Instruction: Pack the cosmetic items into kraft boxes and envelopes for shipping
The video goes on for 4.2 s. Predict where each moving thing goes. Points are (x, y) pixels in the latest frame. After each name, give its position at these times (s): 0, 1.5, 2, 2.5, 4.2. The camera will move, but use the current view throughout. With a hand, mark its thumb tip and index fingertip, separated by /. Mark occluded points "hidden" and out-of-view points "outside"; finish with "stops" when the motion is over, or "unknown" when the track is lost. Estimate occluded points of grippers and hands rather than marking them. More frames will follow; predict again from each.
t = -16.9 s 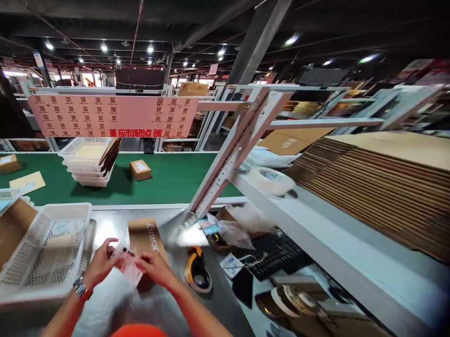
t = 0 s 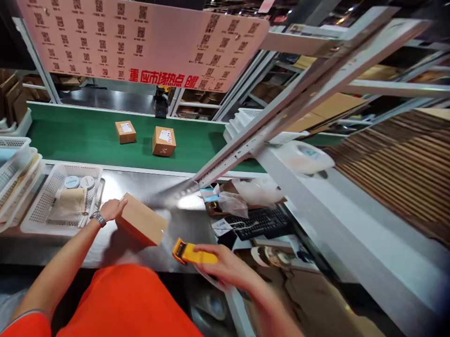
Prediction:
kraft shipping box: (141, 222) (148, 230) (143, 226) (138, 221) (138, 221)
yellow tape dispenser: (197, 257) (166, 211) stops
flat cream and orange cosmetic package: (72, 201) (71, 202) (74, 202) (94, 189) hidden
left hand: (126, 199)/(120, 210) (68, 192)/(65, 194) (68, 190)/(65, 192) (77, 198)/(75, 189) (82, 187)/(84, 190)
right hand: (196, 263)/(188, 252) (160, 221)/(159, 222) unknown

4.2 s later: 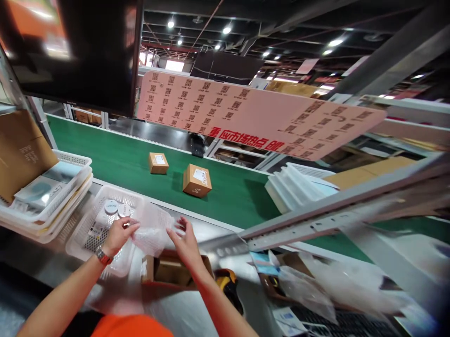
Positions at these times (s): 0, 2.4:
clear bubble wrap pouch: (153, 231) (97, 222)
round white cosmetic tin: (124, 210) (112, 196)
left hand: (141, 225)/(139, 226) (94, 216)/(95, 215)

